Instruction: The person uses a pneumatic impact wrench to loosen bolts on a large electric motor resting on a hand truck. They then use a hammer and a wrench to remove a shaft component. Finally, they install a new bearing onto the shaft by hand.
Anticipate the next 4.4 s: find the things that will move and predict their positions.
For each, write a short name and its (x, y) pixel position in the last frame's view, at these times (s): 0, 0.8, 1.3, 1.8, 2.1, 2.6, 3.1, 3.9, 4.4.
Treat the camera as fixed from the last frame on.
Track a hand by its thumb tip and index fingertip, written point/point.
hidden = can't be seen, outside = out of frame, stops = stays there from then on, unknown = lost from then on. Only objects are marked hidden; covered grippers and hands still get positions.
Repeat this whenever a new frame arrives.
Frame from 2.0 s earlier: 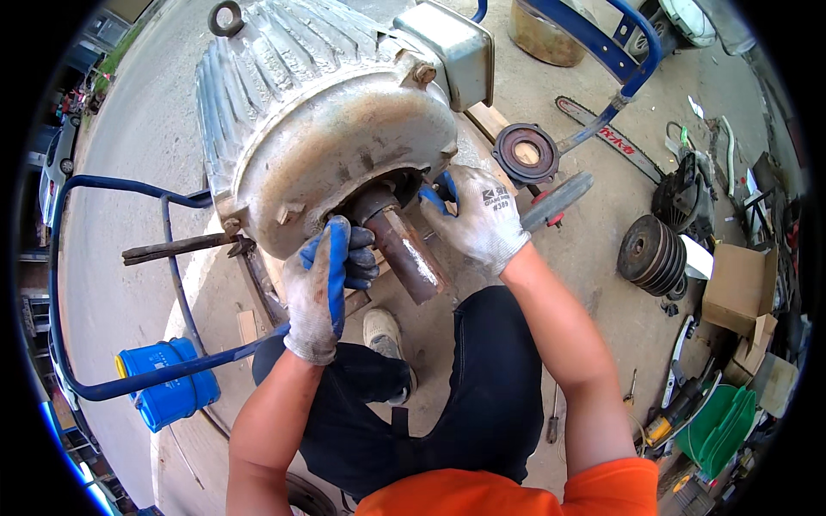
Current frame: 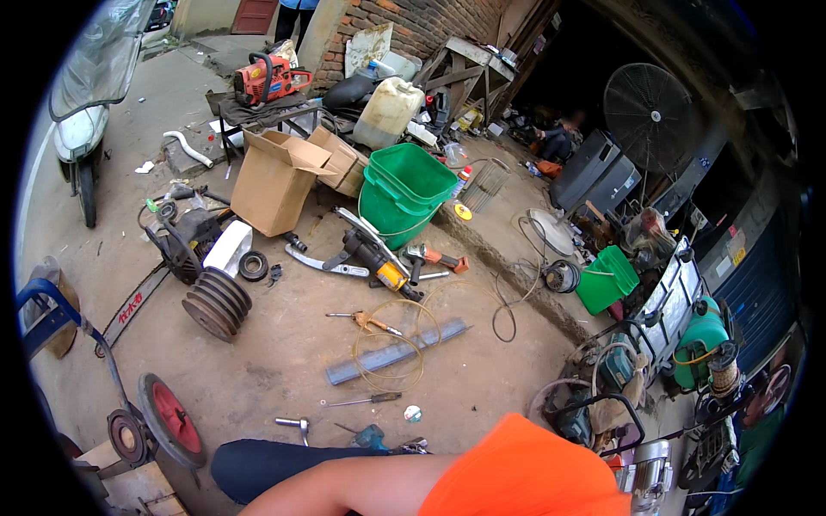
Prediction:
thin steel bolt: hidden (149, 504) outside outside outside outside outside hidden hidden
left hand: outside/(162, 502) outside outside outside outside outside unknown

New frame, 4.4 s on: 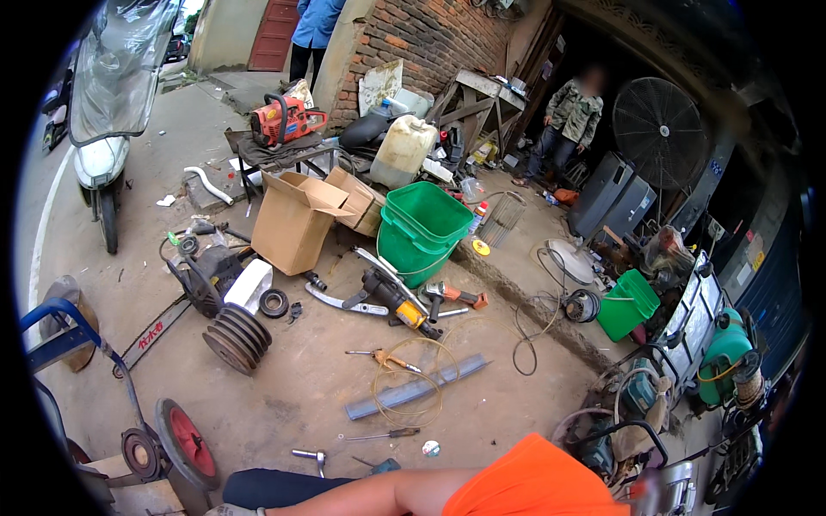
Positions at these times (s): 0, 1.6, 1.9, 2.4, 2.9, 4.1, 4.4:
round rusty bearing cover: (141, 453) (141, 453) (146, 443) (147, 446) (165, 484) outside outside
right hand: outside (160, 434)/(167, 432) (153, 425)/(161, 428) (152, 426)/(160, 423) (149, 436)/(158, 441) outside outside

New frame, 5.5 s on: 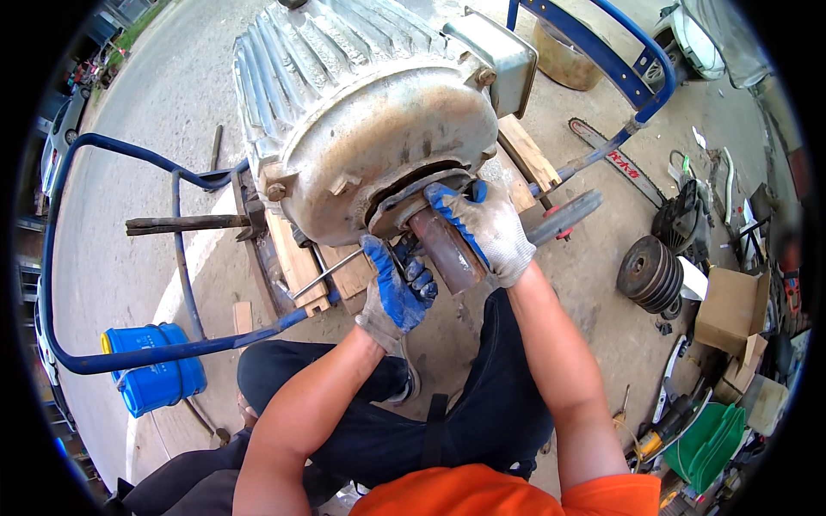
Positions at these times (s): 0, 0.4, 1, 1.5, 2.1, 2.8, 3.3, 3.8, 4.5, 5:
bunch of long bolts: (407, 264) (407, 264) (399, 259) (371, 284) (366, 287) hidden hidden hidden hidden hidden
long steel bolt: hidden hidden hidden hidden (437, 258) (402, 229) (398, 219) (395, 216) (392, 210) (394, 208)
left hand: (363, 239)/(418, 232) (366, 235)/(422, 225) (367, 231)/(418, 222) (378, 283)/(406, 271) (390, 274)/(413, 261) (392, 231)/(433, 232) (403, 232)/(431, 218) (405, 233)/(434, 219) stops
right hand: (434, 195)/(435, 187) (434, 185)/(454, 167) (433, 193)/(455, 187) (461, 299)/(477, 246) (450, 309)/(464, 267) (419, 275)/(430, 233) (403, 250)/(425, 215) (402, 244)/(421, 215) (395, 226)/(414, 204) (395, 225)/(415, 206)

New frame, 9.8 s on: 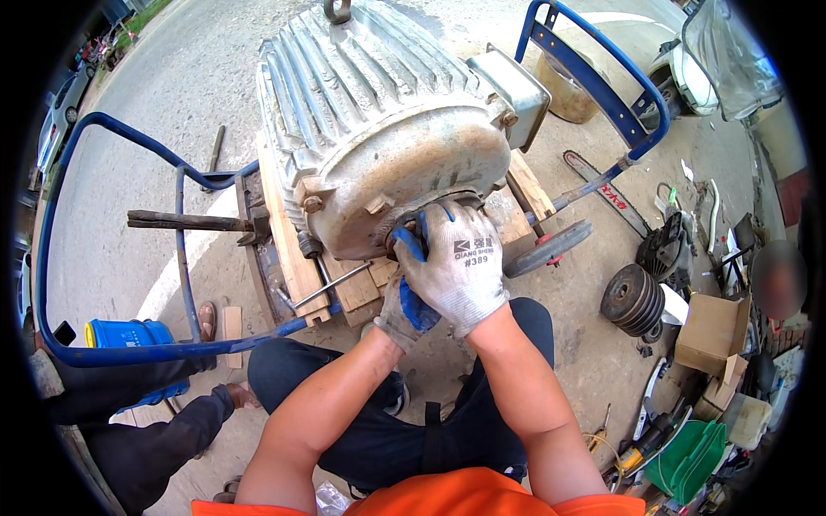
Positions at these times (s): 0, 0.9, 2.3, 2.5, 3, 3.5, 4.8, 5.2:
round rusty bearing cover: (430, 206) (431, 208) (432, 208) (436, 208) (443, 219) stops
bunch of long bolts: hidden hidden hidden hidden (393, 282) (312, 192) (387, 159) (430, 313)
left hand: (412, 250)/(438, 233) (411, 248)/(436, 231) (403, 243)/(440, 233) (404, 241)/(443, 233) (401, 265)/(407, 266) (383, 189)/(359, 112) (425, 179)/(415, 119) (433, 278)/(458, 260)
right hand: (407, 240)/(427, 220) (410, 244)/(431, 223) (409, 246)/(427, 222) (410, 248)/(429, 224) (476, 233)/(471, 233) (437, 234)/(434, 235) (457, 230)/(455, 232) (453, 342)/(468, 294)

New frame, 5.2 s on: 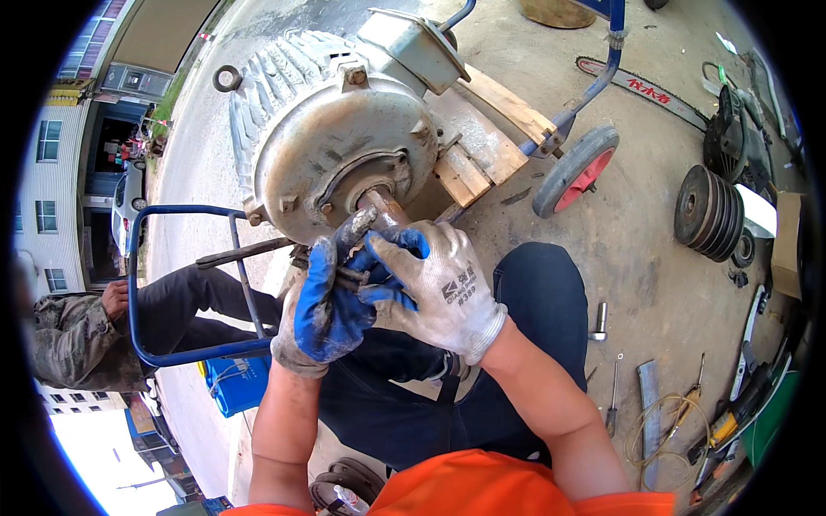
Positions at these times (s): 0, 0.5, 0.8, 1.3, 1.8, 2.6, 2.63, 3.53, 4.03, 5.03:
round rusty bearing cover: (363, 188) (363, 188) (363, 188) (370, 185) (370, 186) (368, 185) (368, 185) (347, 180) (345, 180) (352, 181)
bunch of long bolts: (336, 272) (346, 283) (378, 266) (388, 260) hidden hidden hidden hidden hidden hidden
long steel bolt: (365, 268) (433, 194) (432, 171) (429, 171) (430, 167) (423, 163) (424, 161) (426, 161) (424, 158) hidden
left hand: (320, 243)/(367, 219) (338, 248)/(361, 252) (351, 225)/(370, 243) (364, 217)/(380, 226) (367, 216)/(380, 232) (372, 218)/(382, 225) (373, 220)/(382, 224) (337, 215)/(360, 209) (337, 213)/(359, 212) (351, 216)/(366, 211)
right hand: (384, 298)/(381, 248) (456, 223)/(468, 207) (451, 189)/(465, 187) (436, 198)/(448, 177) (431, 186)/(441, 158) (425, 176)/(435, 147) (425, 176)/(436, 146) (431, 175)/(439, 153) (431, 172)/(436, 154) (439, 173)/(444, 150)

